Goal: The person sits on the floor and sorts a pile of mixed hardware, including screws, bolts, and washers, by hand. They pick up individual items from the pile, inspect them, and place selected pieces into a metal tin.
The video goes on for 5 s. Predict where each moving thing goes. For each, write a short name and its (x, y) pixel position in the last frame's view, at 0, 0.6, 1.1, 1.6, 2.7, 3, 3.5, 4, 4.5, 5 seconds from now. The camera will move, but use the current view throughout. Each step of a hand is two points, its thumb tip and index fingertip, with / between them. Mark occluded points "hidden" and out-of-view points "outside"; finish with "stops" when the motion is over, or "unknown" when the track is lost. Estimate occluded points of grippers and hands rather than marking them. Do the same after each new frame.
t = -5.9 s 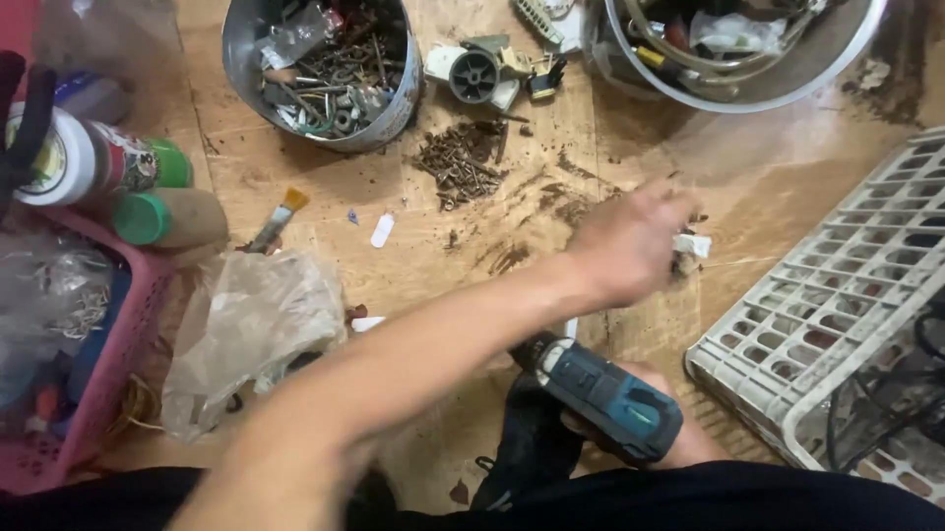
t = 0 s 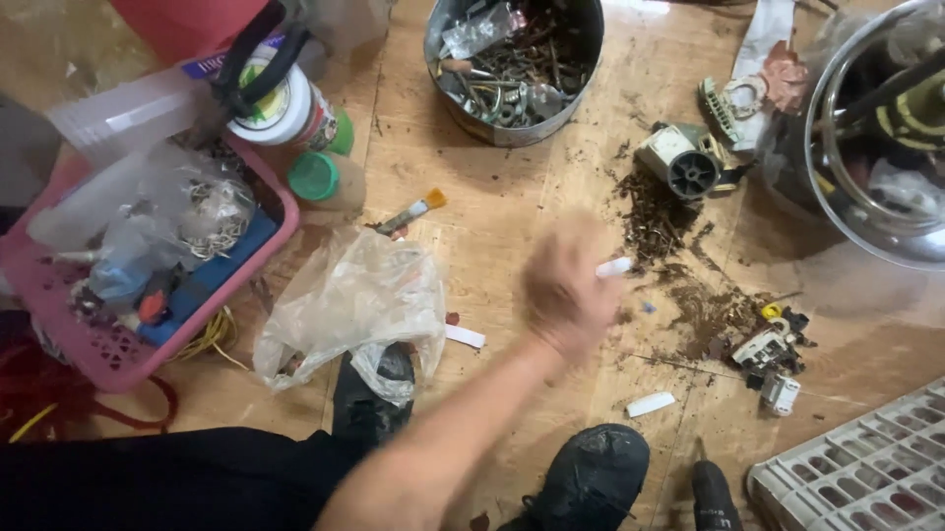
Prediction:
round butter cookie tin: (514, 62) (522, 51) (508, 91) (486, 210) (446, 209) (464, 178) (471, 135) (480, 109) (491, 121) (489, 98)
heap of mixed screws and hardware: (512, 66) (528, 60) (508, 107) (486, 219) (463, 186) hidden hidden hidden hidden hidden
left hand: (608, 262)/(607, 244) (472, 64)/(446, 74) (448, 121)/(446, 131) (441, 247)/(424, 263) (422, 165)/(445, 148) (430, 122)/(462, 129) (398, 74)/(455, 115) (421, 106)/(437, 81) (468, 91)/(450, 112) (450, 42)/(441, 97)

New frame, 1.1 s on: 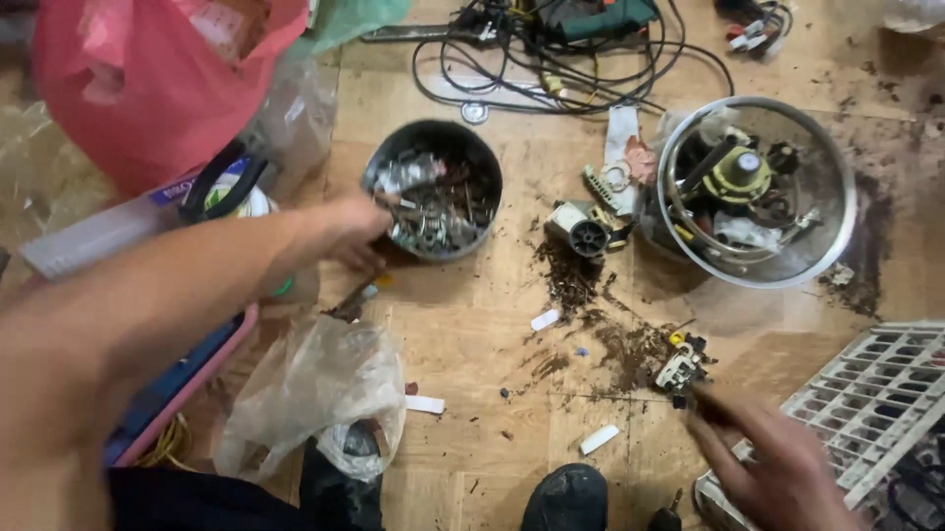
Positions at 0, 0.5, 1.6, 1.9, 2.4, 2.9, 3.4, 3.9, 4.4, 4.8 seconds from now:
round butter cookie tin: (433, 189) (429, 284) (399, 289) (412, 263) (414, 229) (419, 210) (429, 216) (427, 201) (435, 152) (461, 144)
heap of mixed screws and hardware: (434, 199) (429, 290) (405, 266) hidden hidden hidden hidden hidden (427, 240) (427, 240)
left hand: (386, 214)/(385, 221) (392, 320)/(378, 338) (368, 252)/(386, 236) (372, 217)/(399, 220) (341, 184)/(392, 209) (363, 207)/(373, 185) (401, 191)/(387, 208) (382, 157)/(378, 196) (354, 142)/(370, 178) (386, 184)/(398, 211)
right hand: (688, 425)/(686, 387) (525, 318)/(498, 314) (433, 274)/(452, 286) (454, 221)/(466, 238) (462, 179)/(472, 201) (459, 152)/(465, 172) (475, 168)/(474, 176) (458, 162)/(468, 180) (464, 105)/(459, 138) (518, 89)/(492, 121)

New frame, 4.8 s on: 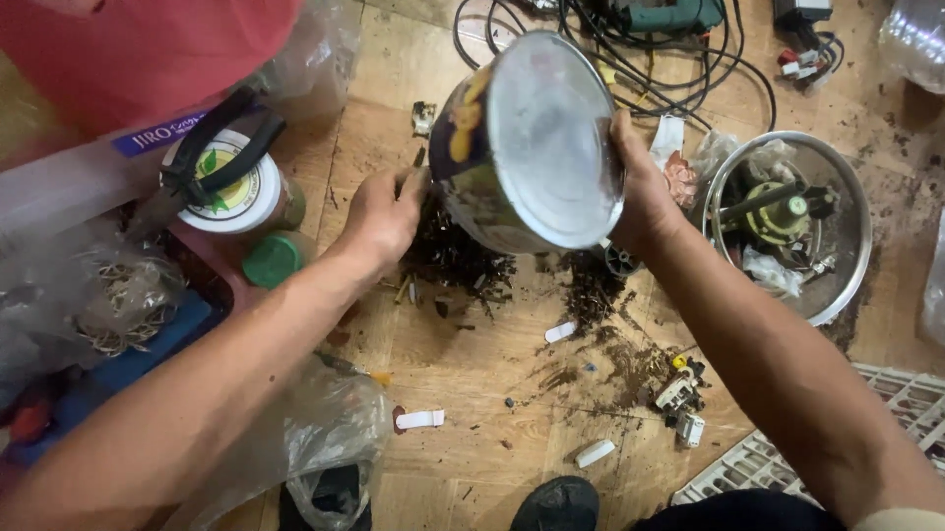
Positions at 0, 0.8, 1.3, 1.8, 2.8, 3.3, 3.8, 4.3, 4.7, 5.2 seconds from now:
round butter cookie tin: (529, 145) (546, 287) (505, 426) (486, 440) (480, 456) stops
small purple knob: (534, 113) (534, 113) (534, 113) (535, 111) (588, 375) (590, 428) (558, 488) (494, 508) (495, 467) (494, 449)
left hand: (423, 171)/(428, 202) (474, 232)/(506, 249) (512, 508)/(519, 501) (493, 517)/(480, 508) (568, 366)/(567, 338) (560, 409)/(570, 374) (541, 477)/(547, 453) (489, 518)/(485, 509) (494, 481)/(486, 474) (498, 460)/(484, 451)
right hand: (623, 100)/(566, 122) (639, 233)/(612, 277) (601, 243)/(600, 225) (530, 109)/(523, 100) (585, 367)/(573, 339) (577, 422)/(573, 396) (555, 478)/(542, 471) (590, 376)/(590, 366) (619, 291)/(630, 251) (621, 267)/(632, 248)

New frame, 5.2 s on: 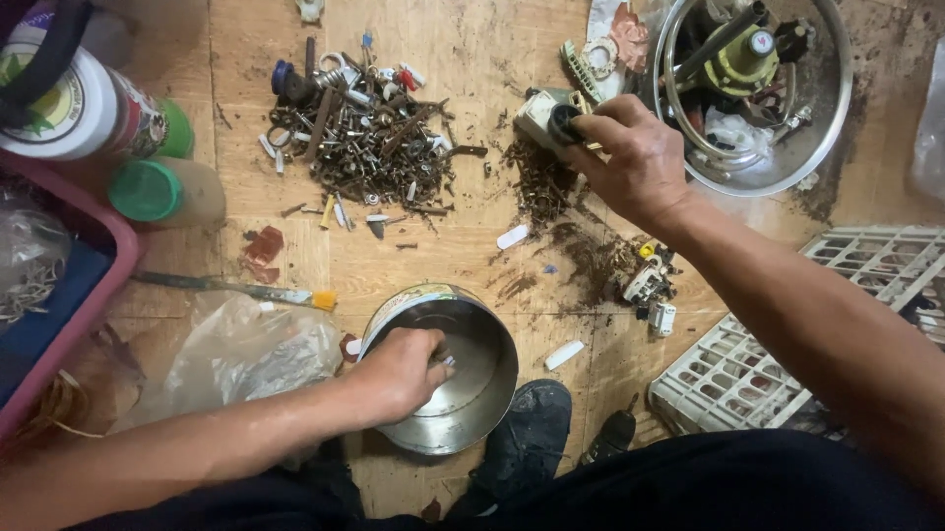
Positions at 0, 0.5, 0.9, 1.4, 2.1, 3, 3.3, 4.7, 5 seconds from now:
black spoked plastic wheel: (565, 125) (516, 254) (487, 311) (454, 376) stops
small purple knob: (446, 361) (451, 376) (454, 388) (459, 402) stops
flat rusty metal strip: (319, 125) (319, 125) (319, 125) (326, 117) (319, 115) (439, 207) (454, 217) (438, 343) (454, 344)
left hand: (453, 371)/(440, 366) (443, 367)/(438, 353) (414, 393)/(407, 388) (320, 174)/(306, 155) (312, 140)/(310, 120) (408, 232)/(421, 204) (418, 244)/(427, 226) (266, 108)/(302, 56) (293, 95)/(294, 76)
right hand: (565, 147)/(574, 122) (540, 257)/(530, 242) (495, 340)/(489, 334) (496, 284)/(485, 276) (490, 262)/(487, 255) (461, 207)/(457, 178) (480, 203)/(467, 202) (463, 327)/(452, 330) (456, 354)/(458, 349)

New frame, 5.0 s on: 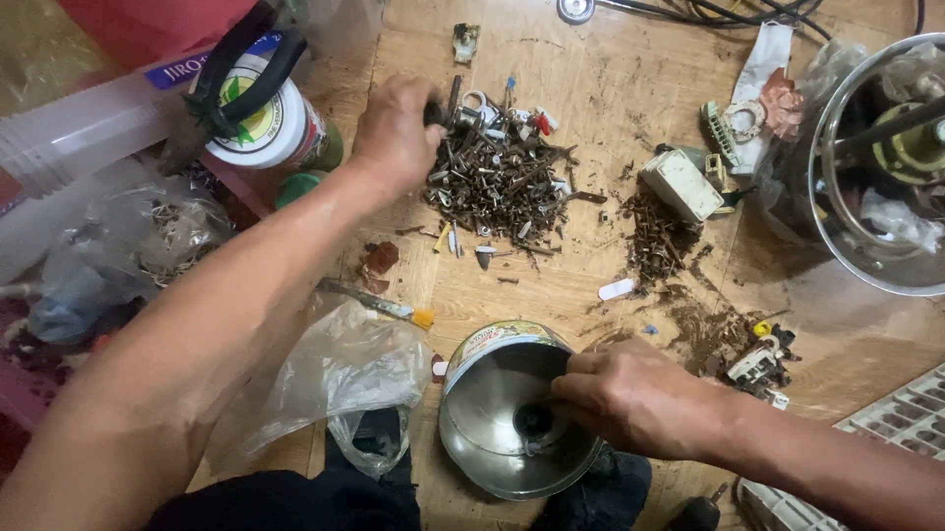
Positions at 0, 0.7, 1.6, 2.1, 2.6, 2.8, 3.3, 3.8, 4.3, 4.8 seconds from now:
blue and black plastic fitting: (433, 112) (466, 145) (552, 290) (549, 291) (563, 290) (562, 293) (619, 118) (609, 88) (602, 87) (596, 85)
left hand: (434, 130)/(439, 113) (463, 134)/(478, 118) (556, 292)/(569, 259) (547, 284)/(572, 252) (560, 286)/(568, 258) (553, 286)/(556, 265) (444, 148)/(449, 113) (457, 148)/(468, 126) (458, 161)/(463, 139) (454, 157)/(452, 140)
right hand: (553, 410)/(553, 402) (560, 369)/(551, 365) (573, 277)/(568, 252) (603, 265)/(592, 256) (576, 289)/(571, 282) (570, 288)/(567, 281) (612, 122)/(614, 111) (596, 93)/(593, 73) (540, 67)/(536, 38) (463, 79)/(453, 75)

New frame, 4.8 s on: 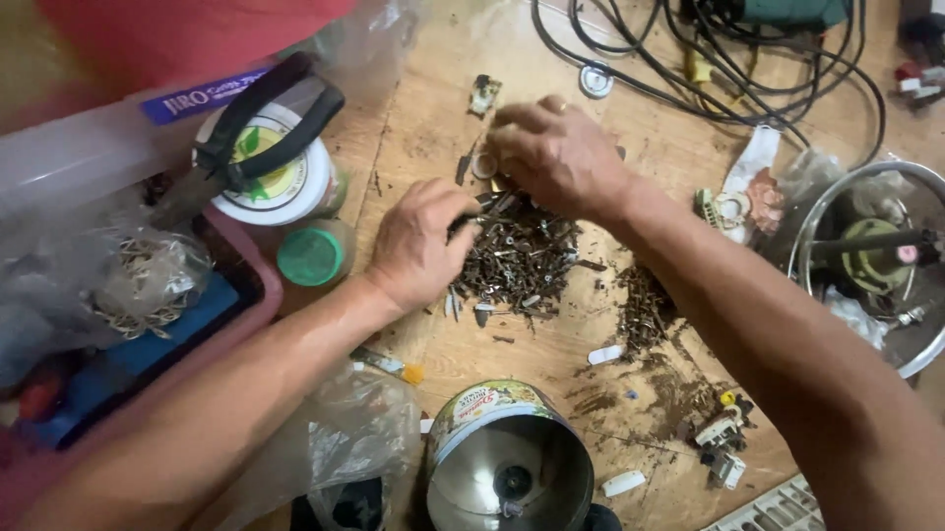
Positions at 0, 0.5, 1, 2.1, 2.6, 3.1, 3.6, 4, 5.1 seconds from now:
dark narrow metal strip: (462, 170) hidden hidden (508, 221) (518, 281) (587, 342) (588, 330) (549, 225) (540, 232)
thin rusty metal rod: hidden hidden hidden hidden hidden hidden (485, 235) (469, 225) (499, 257)
left hand: (476, 224)/(476, 208) (489, 225)/(488, 185) (477, 217)/(484, 186) (507, 199)/(493, 188) (511, 243)/(492, 220) (481, 250)/(480, 239) (479, 248)/(479, 245) (460, 238)/(471, 217) (492, 239)/(487, 229)
right hand: (496, 150)/(485, 143) (536, 205)/(519, 191) (565, 225)/(555, 219) (571, 289)/(561, 272) (559, 327)/(549, 305) (576, 348)/(565, 326) (584, 342)/(573, 332) (554, 251)/(548, 251) (541, 251)/(534, 272)

